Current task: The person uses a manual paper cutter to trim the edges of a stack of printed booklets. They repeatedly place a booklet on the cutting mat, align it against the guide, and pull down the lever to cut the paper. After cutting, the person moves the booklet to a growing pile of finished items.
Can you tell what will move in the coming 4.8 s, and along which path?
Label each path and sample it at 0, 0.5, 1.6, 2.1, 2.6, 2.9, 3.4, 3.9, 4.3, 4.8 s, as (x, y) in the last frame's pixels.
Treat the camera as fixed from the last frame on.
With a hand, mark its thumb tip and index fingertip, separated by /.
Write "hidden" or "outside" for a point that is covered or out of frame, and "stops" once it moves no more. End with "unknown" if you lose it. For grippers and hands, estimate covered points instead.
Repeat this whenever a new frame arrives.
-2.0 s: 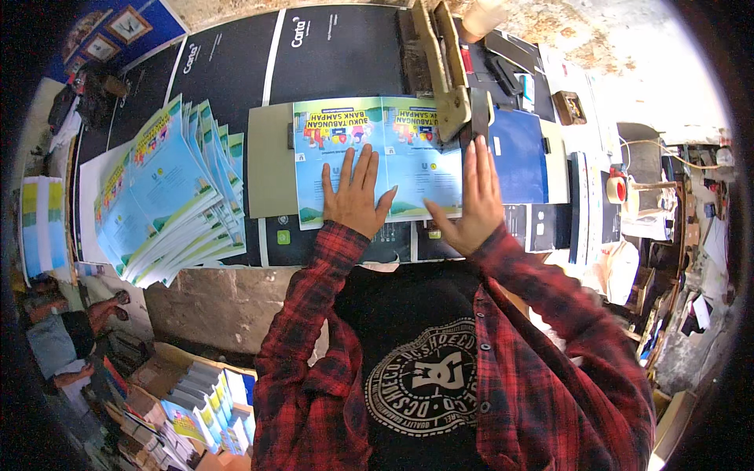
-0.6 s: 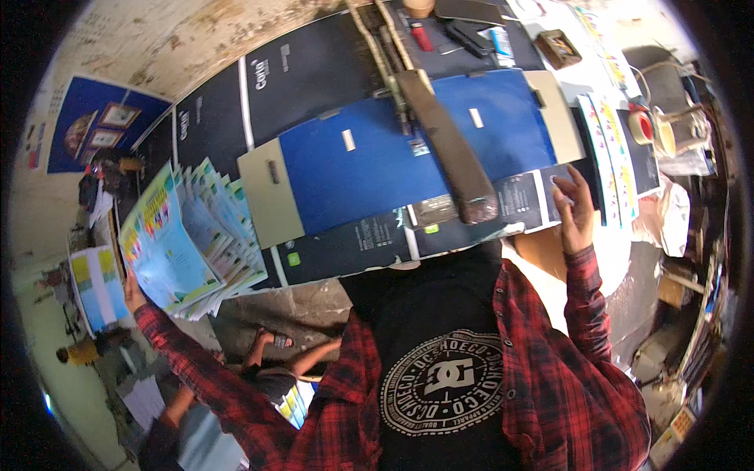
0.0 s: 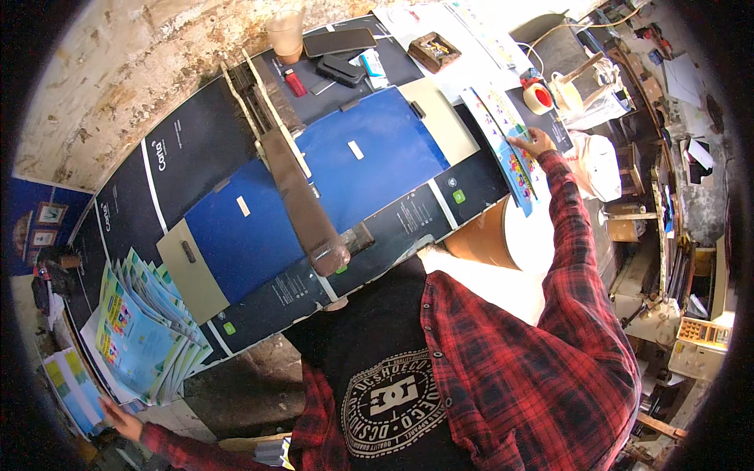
open blue printed booklet: (507, 147) (504, 146) (393, 216) (343, 174) (350, 175) (358, 172) (360, 169) (360, 169) (360, 169) (349, 175)
left hand: (105, 400)/(100, 392) (308, 451)/(288, 400) (343, 241)/(340, 237) (272, 207)/(282, 204) (266, 232)/(267, 229) (265, 237)/(265, 234) (269, 234)/(269, 229) (267, 229)/(267, 224) (282, 222)/(278, 215) (326, 223)/(299, 199)
right hand: (510, 141)/(528, 130) (507, 147)/(530, 128) (368, 183)/(371, 162) (339, 178)/(351, 143) (338, 178)/(352, 138) (353, 170)/(371, 127) (342, 170)/(365, 124) (330, 175)/(348, 128) (332, 175)/(343, 132) (367, 156)/(373, 119)

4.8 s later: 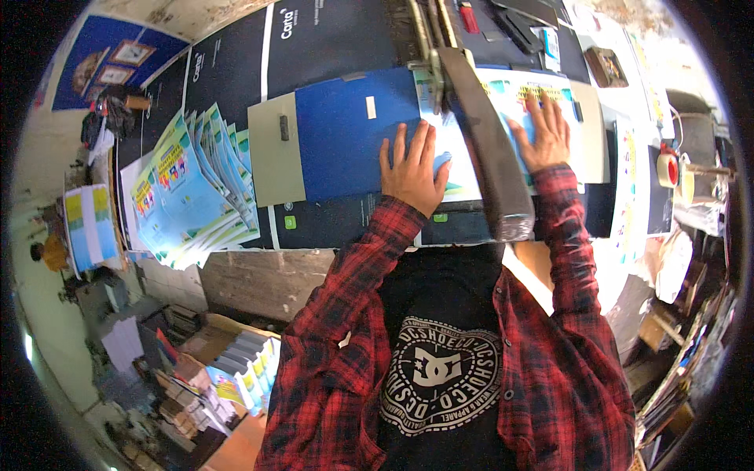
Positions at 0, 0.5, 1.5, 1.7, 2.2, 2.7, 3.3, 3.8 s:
brown metal press lever: (489, 144) (477, 132) (519, 117) (519, 117) (519, 117) (463, 96) (489, 125) (496, 117)
open blue printed booklet: (495, 133) (494, 133) (518, 130) (506, 126) (480, 132) (469, 132) stops
left hand: (446, 166)/(430, 129) (452, 159)/(434, 124) (463, 158)/(459, 123) (449, 157)/(443, 124) (421, 158)/(415, 125) (418, 160)/(411, 127) (412, 156)/(408, 126) (394, 124)/(398, 124)
right hand: (510, 124)/(531, 93) (434, 79)/(467, 14) (576, 118)/(606, 109) (550, 126)/(580, 105) (548, 128)/(563, 102) (424, 164)/(469, 86) (471, 132)/(458, 86) (506, 159)/(524, 122)

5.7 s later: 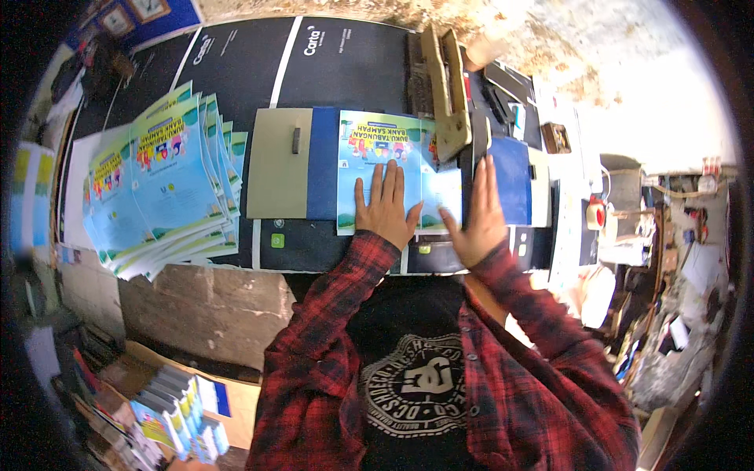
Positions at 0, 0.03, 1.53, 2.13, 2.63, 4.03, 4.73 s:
brown metal press lever: (478, 153) (473, 162) (522, 163) (475, 167) (459, 153) stops
open blue printed booklet: (421, 177) (423, 175) (380, 170) (387, 172) (380, 170) (157, 205) (162, 225)
fanned stack of blue booklets: (163, 183) (163, 183) (163, 183) (163, 183) (163, 183) (163, 183) (159, 212)
left hand: (418, 204)/(397, 169) (418, 205)/(397, 170) (386, 199)/(362, 164) (384, 205)/(362, 167) (364, 185)/(336, 157) (180, 205)/(140, 216) (156, 249)/(164, 253)
right hand: (443, 207)/(486, 160) (442, 209)/(484, 164) (495, 169)/(495, 157) (428, 211)/(467, 164) (519, 146)/(505, 119) (439, 229)/(446, 195) (272, 28)/outside

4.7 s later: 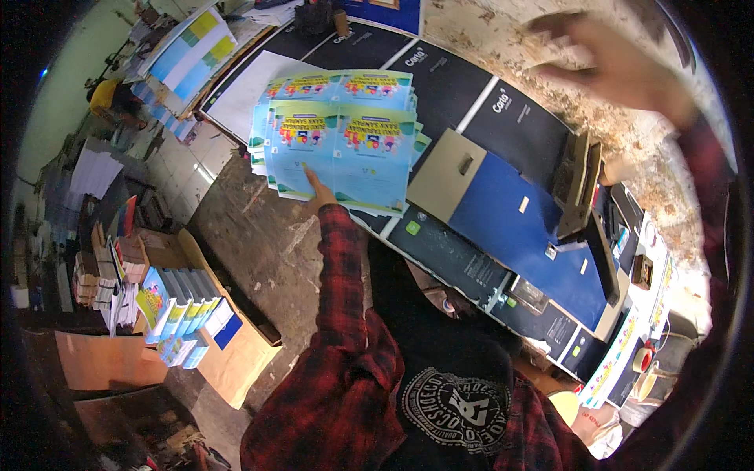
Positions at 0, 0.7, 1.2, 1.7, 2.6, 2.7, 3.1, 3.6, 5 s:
open blue printed booklet: (335, 151) (355, 136) (366, 117) (356, 108) stops
fanned stack of blue booklets: (336, 141) (346, 131) (351, 126) (348, 123) (358, 126) stops
left hand: (314, 163)/(311, 172) (321, 175)/(319, 171) (336, 143)/(315, 159) (323, 137)/(305, 150) (251, 87)/(234, 70) (254, 71)/(237, 56) (325, 23)/(338, 20) outside (370, 84)/(348, 69)
right hand: (540, 91)/(526, 49) (351, 92)/(374, 92) (348, 71)/(366, 72) (355, 68)/(376, 66) (252, 337)/(263, 311) (270, 337)/(280, 309) (456, 383)/(453, 366) (598, 366)/(604, 376) (500, 247)/(501, 214)

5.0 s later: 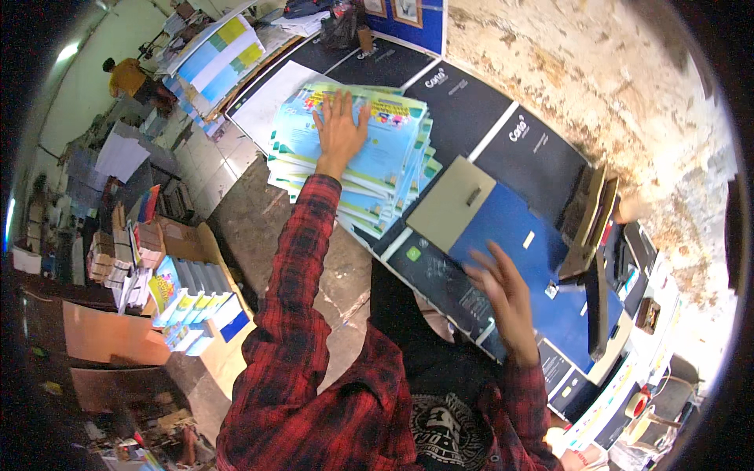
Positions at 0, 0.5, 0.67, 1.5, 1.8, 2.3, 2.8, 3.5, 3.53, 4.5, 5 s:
open blue printed booklet: (353, 139) (353, 135) (345, 138) (348, 138) (349, 137) (345, 137) (334, 132) (290, 109) (288, 106) (263, 82) (263, 82)
fanned stack of blue booklets: (351, 155) (350, 148) (345, 150) (352, 151) (354, 152) (352, 155) (341, 147) (306, 120) (302, 118) (269, 97) (269, 97)
left hand: (368, 110)/(349, 93) (372, 120)/(353, 104) (363, 116)/(341, 102) (282, 192)/(293, 196) (299, 187)/(305, 189) (288, 178)/(295, 182) (387, 158)/(361, 121) (344, 123)/(320, 95) (338, 121)/(314, 93) (341, 150)/(325, 122) (410, 210)/(409, 174)
right hand: (482, 283)/(490, 247) (426, 145)/(417, 150) (429, 143)/(427, 152) (435, 141)/(424, 148) (429, 138)/(423, 151) (424, 144)/(415, 155) (425, 178)/(416, 177) (371, 130)/(365, 131) (365, 126)/(360, 129) (484, 337)/(479, 332) (591, 396)/(597, 417)

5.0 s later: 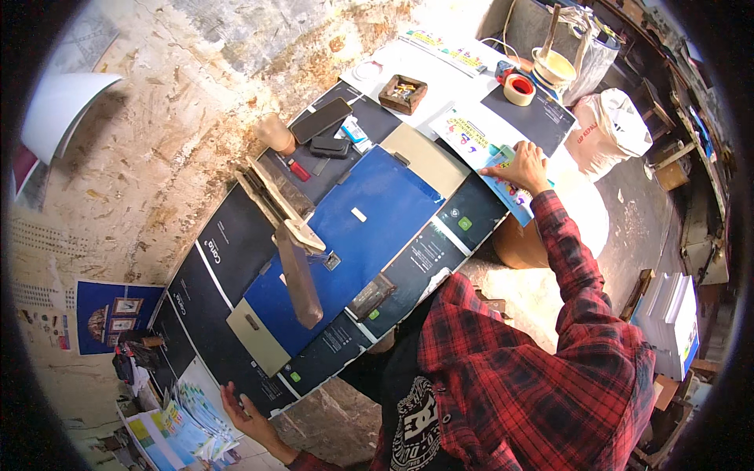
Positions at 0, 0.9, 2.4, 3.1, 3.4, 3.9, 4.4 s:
open blue printed booklet: (490, 159) (433, 210) (366, 229) (359, 234) (366, 229) (364, 229) (346, 233)
left hand: (243, 396)/(223, 387) (403, 363)/(350, 309) (309, 274)/(317, 271) (307, 278)/(315, 276) (314, 271)/(322, 268) (319, 270)/(324, 268) (321, 264)/(330, 264)
right hand: (486, 173)/(521, 152) (482, 194)/(494, 194) (352, 234)/(359, 198) (344, 243)/(354, 197) (354, 232)/(363, 186) (354, 233)/(361, 186) (344, 242)/(344, 201)

